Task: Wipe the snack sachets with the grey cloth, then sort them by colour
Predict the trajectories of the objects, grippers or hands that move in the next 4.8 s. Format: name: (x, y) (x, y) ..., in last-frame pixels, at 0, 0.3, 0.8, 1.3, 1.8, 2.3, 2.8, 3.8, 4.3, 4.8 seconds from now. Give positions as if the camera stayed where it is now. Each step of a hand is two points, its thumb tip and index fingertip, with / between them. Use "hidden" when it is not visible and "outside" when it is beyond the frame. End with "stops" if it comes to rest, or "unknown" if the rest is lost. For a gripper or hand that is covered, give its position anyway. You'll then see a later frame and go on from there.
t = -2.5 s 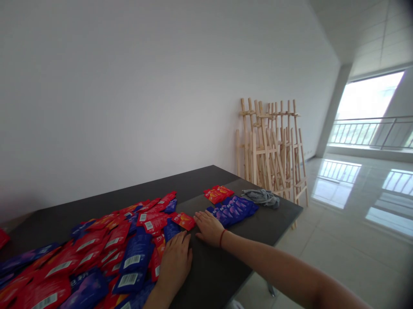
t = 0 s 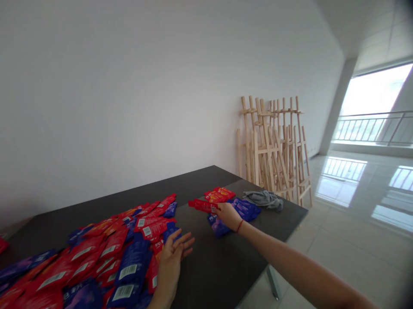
blue snack sachet: (170, 232) (170, 232) (170, 232) (170, 232) (170, 232) (170, 232) (170, 232) (168, 243) (173, 239) (170, 251)
left hand: (185, 239)/(180, 231) (191, 242)/(191, 237) (195, 244)/(195, 240) (196, 245)/(196, 241) (195, 247)/(196, 240) (195, 248)/(196, 241) (195, 248)/(196, 245) (164, 238)/(162, 230) (169, 233)/(170, 230) (170, 231)/(171, 234)

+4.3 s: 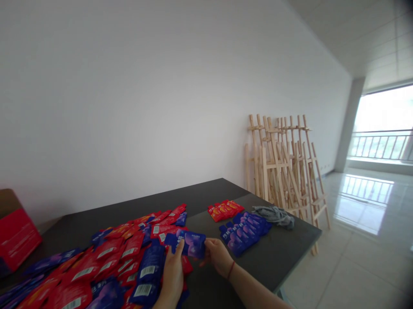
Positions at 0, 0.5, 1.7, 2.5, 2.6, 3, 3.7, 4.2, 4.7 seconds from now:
blue snack sachet: (190, 244) (190, 253) (194, 256) (192, 258) (193, 260) (202, 255) (225, 241) (225, 236) (224, 237)
right hand: (201, 241)/(195, 249) (195, 261)/(193, 257) (196, 264)/(194, 256) (205, 274)/(195, 249) (200, 276)/(188, 254) (210, 269)/(200, 256) (231, 265)/(222, 242) (227, 253)/(221, 237) (225, 255)/(222, 236)

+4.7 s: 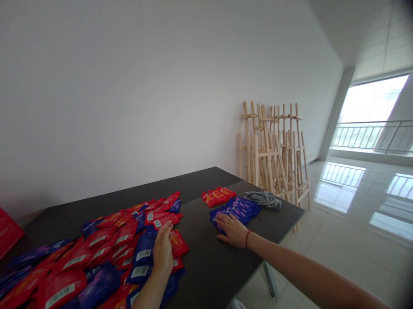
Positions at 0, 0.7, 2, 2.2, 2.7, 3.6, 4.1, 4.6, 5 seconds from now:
red snack sachet: (179, 244) (176, 242) (184, 237) (183, 235) (183, 231) (181, 232) (174, 232) (178, 237) (180, 238)
left hand: (170, 227)/(172, 223) (167, 228)/(170, 223) (174, 227)/(175, 220) (168, 227)/(171, 220) (177, 225)/(177, 228) (181, 223)/(181, 234) (170, 229)/(170, 229) (174, 230)/(175, 224) (172, 230)/(175, 222)
right hand: (217, 237)/(214, 221) (182, 251)/(174, 244) (190, 241)/(189, 237) (191, 235)/(189, 232) (191, 234)/(186, 234) (189, 240)/(185, 243) (193, 235)/(185, 224) (185, 246)/(174, 238) (194, 246)/(183, 238)

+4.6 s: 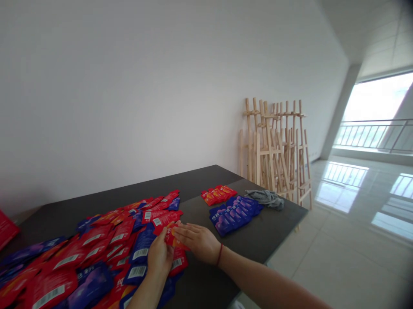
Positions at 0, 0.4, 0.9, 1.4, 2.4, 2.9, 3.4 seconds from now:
red snack sachet: (174, 237) (175, 238) (202, 196) (203, 197) (203, 200) stops
red snack sachet: (165, 220) (165, 220) (165, 220) (165, 220) (167, 219) (168, 223) (175, 234)
left hand: (171, 229)/(173, 222) (170, 229)/(172, 220) (163, 226)/(171, 220) (162, 227)/(170, 220) (164, 225)/(171, 221) (182, 224)/(180, 220) (178, 224)/(177, 219)
right hand: (182, 245)/(171, 237) (192, 246)/(181, 238) (203, 198)/(200, 196) (203, 206)/(203, 201) (174, 218)/(172, 219) (178, 230)/(174, 229) unknown

